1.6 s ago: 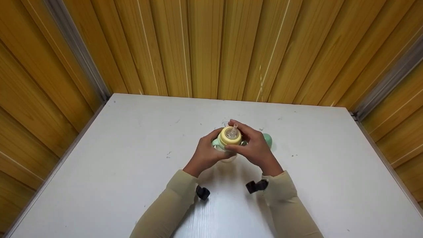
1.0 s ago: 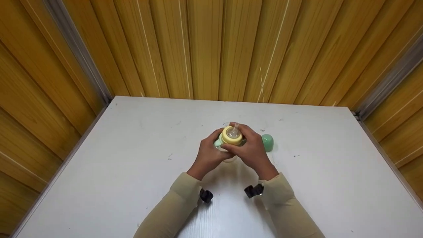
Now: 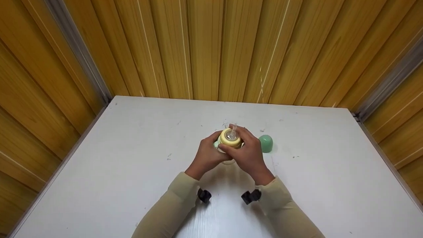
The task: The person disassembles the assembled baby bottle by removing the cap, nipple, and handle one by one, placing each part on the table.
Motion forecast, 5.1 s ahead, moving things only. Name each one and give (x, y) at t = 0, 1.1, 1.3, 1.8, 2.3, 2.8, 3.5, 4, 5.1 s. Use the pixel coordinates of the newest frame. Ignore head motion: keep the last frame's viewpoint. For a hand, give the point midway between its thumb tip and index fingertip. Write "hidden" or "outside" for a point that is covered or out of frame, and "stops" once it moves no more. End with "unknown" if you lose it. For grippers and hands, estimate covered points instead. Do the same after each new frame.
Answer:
clear baby bottle with green handles: (228, 150) (227, 152) (227, 153) (226, 156) (227, 160) (229, 164) (229, 156) (229, 151) (228, 152)
yellow collar with clear nipple: (231, 138) (229, 140) (229, 140) (229, 143) (229, 147) (230, 149) (231, 141) stops
left hand: (237, 145) (237, 147) (237, 148) (237, 152) (237, 158) (237, 161) (239, 151) (238, 145) (238, 146)
right hand: (227, 138) (225, 141) (226, 142) (227, 146) (228, 152) (228, 154) (229, 144) (228, 138) (227, 139)

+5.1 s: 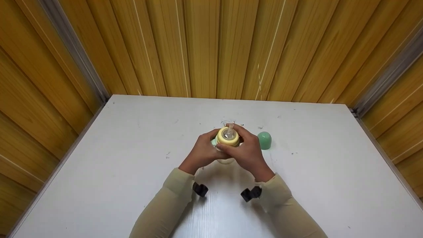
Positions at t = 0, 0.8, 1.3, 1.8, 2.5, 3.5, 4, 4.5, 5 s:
clear baby bottle with green handles: (226, 150) (226, 155) (226, 160) (227, 166) (227, 162) (226, 147) (226, 149) (226, 152) (227, 158)
yellow collar with clear nipple: (228, 137) (228, 140) (228, 143) (229, 148) (229, 145) (229, 133) (228, 135) (228, 137) (228, 141)
left hand: (236, 144) (236, 151) (235, 156) (235, 162) (236, 157) (234, 141) (236, 143) (236, 146) (236, 153)
right hand: (225, 137) (225, 143) (226, 148) (227, 153) (228, 148) (226, 135) (226, 137) (226, 140) (228, 145)

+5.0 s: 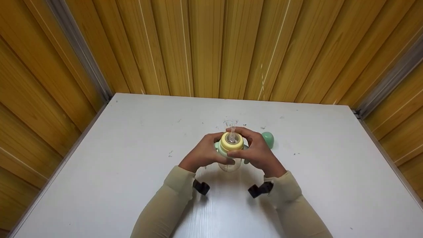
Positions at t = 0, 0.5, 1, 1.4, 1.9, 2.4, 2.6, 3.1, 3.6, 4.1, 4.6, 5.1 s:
clear baby bottle with green handles: (230, 157) (233, 165) (234, 172) (234, 169) (232, 162) (231, 150) (231, 148) (232, 149) (230, 150) (230, 152) (231, 156) (234, 164)
yellow collar with clear nipple: (232, 141) (235, 148) (236, 152) (237, 150) (235, 144) (235, 133) (235, 133) (235, 134) (233, 136) (232, 138) (233, 140) (235, 146)
left hand: (239, 153) (241, 162) (241, 167) (242, 164) (243, 158) (242, 142) (241, 141) (242, 142) (241, 145) (241, 149) (243, 152) (244, 161)
right hand: (231, 145) (234, 152) (239, 157) (238, 155) (237, 143) (234, 134) (232, 133) (232, 135) (230, 136) (229, 140) (232, 143) (234, 150)

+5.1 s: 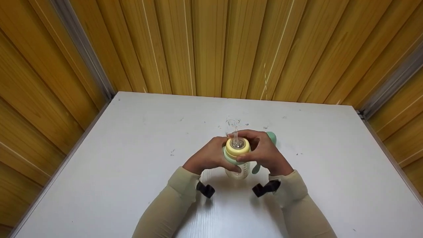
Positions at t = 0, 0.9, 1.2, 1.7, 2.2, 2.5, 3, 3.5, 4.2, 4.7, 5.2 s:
clear baby bottle with green handles: (237, 163) (237, 164) (237, 158) (232, 146) (232, 147) (233, 147) (232, 150) (230, 155) (231, 167) (236, 176) (235, 166)
yellow collar with clear nipple: (238, 146) (238, 146) (237, 141) (234, 133) (234, 133) (235, 133) (234, 136) (232, 139) (232, 148) (236, 153) (236, 147)
left hand: (246, 161) (247, 160) (247, 153) (241, 142) (242, 142) (242, 143) (242, 146) (242, 151) (241, 164) (243, 169) (245, 161)
right hand: (237, 150) (239, 150) (237, 144) (234, 133) (232, 133) (231, 134) (230, 137) (231, 143) (233, 152) (240, 157) (236, 150)

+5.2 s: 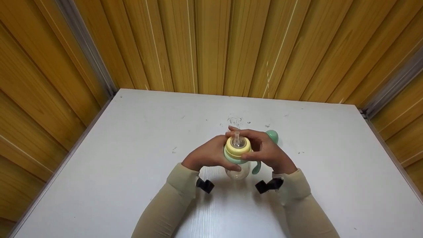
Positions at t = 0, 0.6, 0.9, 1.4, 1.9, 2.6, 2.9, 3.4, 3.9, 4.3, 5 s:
clear baby bottle with green handles: (237, 164) (233, 146) (236, 147) (237, 147) (236, 149) (235, 160) (237, 170) (237, 182) (236, 174) (233, 154) (236, 151)
yellow collar with clear nipple: (238, 145) (236, 131) (239, 133) (239, 134) (237, 136) (237, 144) (237, 150) (239, 158) (237, 151) (238, 136) (244, 138)
left hand: (247, 159) (243, 140) (245, 140) (247, 142) (246, 145) (245, 157) (245, 165) (245, 173) (246, 167) (246, 150) (248, 150)
right hand: (239, 148) (234, 132) (234, 133) (234, 134) (232, 139) (235, 145) (239, 153) (245, 161) (243, 153) (241, 136) (240, 141)

